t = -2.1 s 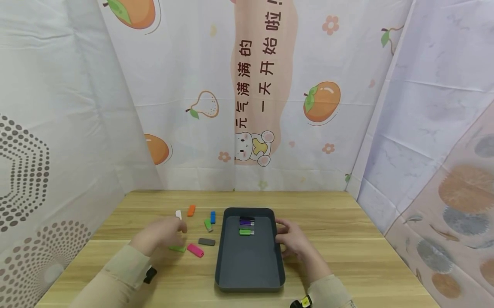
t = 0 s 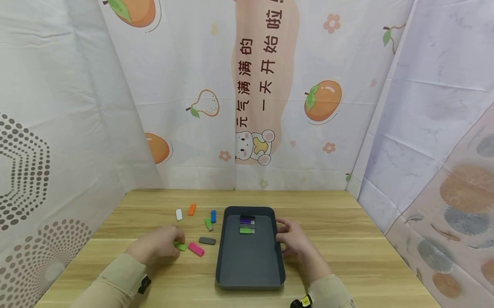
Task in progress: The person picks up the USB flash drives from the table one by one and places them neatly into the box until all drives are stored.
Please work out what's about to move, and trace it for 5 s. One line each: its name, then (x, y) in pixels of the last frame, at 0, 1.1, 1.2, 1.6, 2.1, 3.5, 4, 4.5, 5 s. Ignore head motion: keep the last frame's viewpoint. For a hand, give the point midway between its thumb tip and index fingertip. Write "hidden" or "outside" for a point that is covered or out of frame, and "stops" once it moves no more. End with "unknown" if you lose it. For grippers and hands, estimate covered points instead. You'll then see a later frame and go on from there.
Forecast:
lime green USB flash drive: (180, 246) (180, 247) (181, 247) (182, 240) (183, 225) (208, 216) (218, 216) (228, 217) (235, 219)
left hand: (175, 254) (172, 253) (173, 252) (175, 246) (179, 230) (206, 220) (216, 222) (225, 222) (232, 225)

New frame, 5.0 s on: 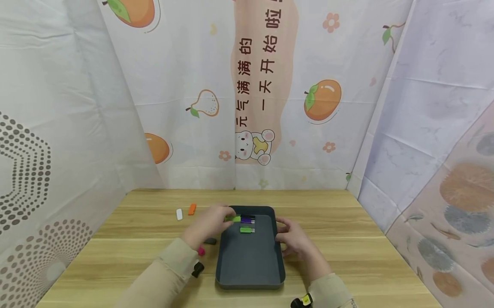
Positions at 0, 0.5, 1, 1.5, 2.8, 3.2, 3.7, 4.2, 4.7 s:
lime green USB flash drive: (235, 219) (242, 225) (247, 228) (250, 231) stops
left hand: (232, 224) (239, 230) (245, 234) (246, 237) (246, 239) (246, 239) (245, 230) (247, 217) (240, 198)

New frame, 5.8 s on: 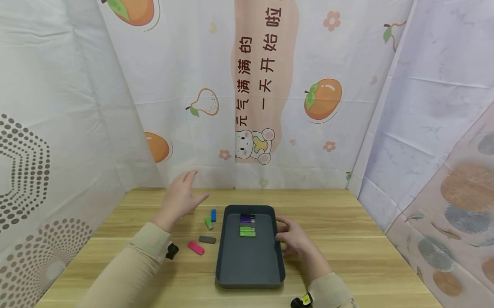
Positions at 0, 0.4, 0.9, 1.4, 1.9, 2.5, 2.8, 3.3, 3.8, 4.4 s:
left hand: (199, 184) (188, 187) (183, 196) (180, 205) (177, 217) (174, 218) (171, 221) stops

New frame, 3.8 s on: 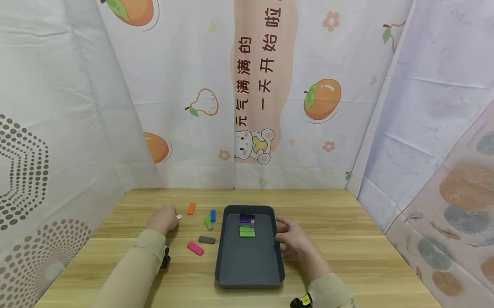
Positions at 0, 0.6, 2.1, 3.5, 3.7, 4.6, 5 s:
white USB flash drive: (178, 216) (178, 215) (187, 204) (220, 203) (223, 205) (235, 217) (239, 223)
left hand: (170, 223) (170, 221) (183, 208) (217, 207) (220, 209) (232, 222) (235, 228)

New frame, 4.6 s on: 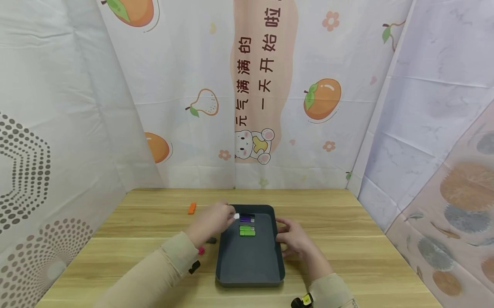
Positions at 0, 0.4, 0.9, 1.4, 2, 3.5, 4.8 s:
white USB flash drive: (235, 216) (239, 223) (244, 229) (248, 232) (251, 234) (247, 238) (247, 238)
left hand: (232, 222) (235, 227) (239, 233) (243, 236) (245, 237) (244, 226) (213, 224)

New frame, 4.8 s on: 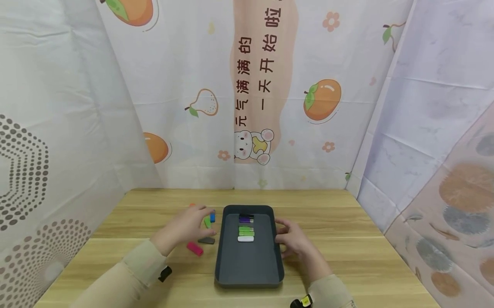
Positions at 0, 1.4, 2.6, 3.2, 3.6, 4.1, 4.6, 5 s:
pink USB flash drive: (194, 249) (196, 249) (198, 249) (197, 245) (199, 237) (202, 226) (204, 219) (208, 218)
left hand: (212, 225) (195, 258) (194, 257) (197, 254) (198, 243) (201, 232) (203, 223) (207, 221)

